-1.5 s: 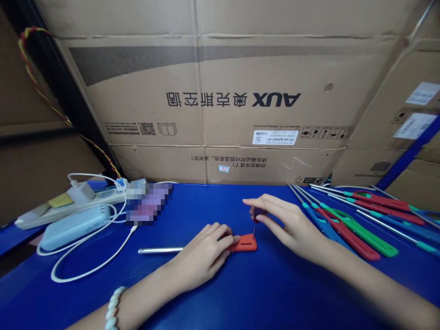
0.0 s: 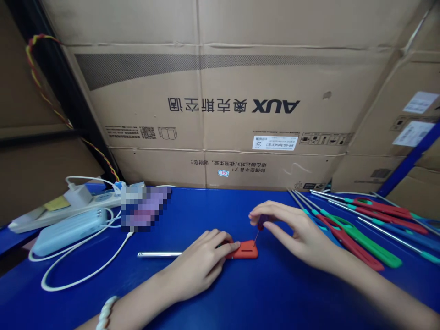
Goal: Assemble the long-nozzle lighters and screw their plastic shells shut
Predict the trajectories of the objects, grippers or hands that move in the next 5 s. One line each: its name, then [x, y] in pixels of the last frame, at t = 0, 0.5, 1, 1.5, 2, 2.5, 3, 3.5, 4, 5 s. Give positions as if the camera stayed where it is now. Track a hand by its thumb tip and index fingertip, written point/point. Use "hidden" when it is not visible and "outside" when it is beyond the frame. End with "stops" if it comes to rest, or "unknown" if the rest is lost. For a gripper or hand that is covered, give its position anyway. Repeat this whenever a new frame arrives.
right hand: [265, 223]/[253, 219] [263, 225]/[252, 220] [263, 222]/[256, 217] [264, 221]/[256, 216] [264, 225]/[252, 216] [261, 226]/[256, 229] [255, 230]/[248, 224] [263, 220]/[245, 211] [256, 223]/[258, 224] [250, 221]/[263, 224]

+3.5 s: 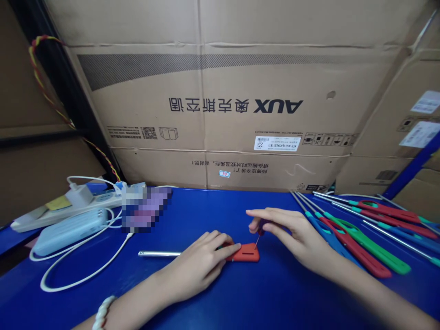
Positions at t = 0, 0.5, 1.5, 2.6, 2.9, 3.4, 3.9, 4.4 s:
orange-red long-nozzle lighter: [230, 253] [231, 254] [230, 254] [229, 253] [225, 253] [234, 261] [283, 214] [309, 240]
small red-purple screwdriver: [260, 233] [263, 229] [261, 228] [274, 221] [266, 221] [270, 222] stops
left hand: [224, 260]/[245, 249] [223, 259]/[245, 249] [224, 259]/[245, 249] [221, 260]/[246, 248] [211, 260]/[233, 243] [228, 262]/[244, 250] [224, 257]/[241, 244] [223, 256]/[241, 248]
right hand: [264, 223]/[246, 214] [257, 227]/[260, 227] [251, 224]/[265, 228] [285, 227]/[276, 232] [283, 235]/[272, 240] [245, 284]/[240, 260] [288, 220]/[282, 215] [299, 231]/[303, 231]

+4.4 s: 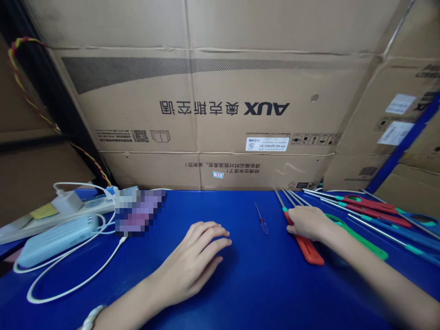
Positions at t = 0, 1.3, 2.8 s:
orange-red long-nozzle lighter: [298, 235] [314, 232] [314, 231]
left hand: [216, 254]/[233, 245] [216, 252]/[232, 244] [203, 224]/[205, 219]
right hand: [290, 226]/[293, 227] [306, 224]/[304, 220] [266, 216]/[261, 212]

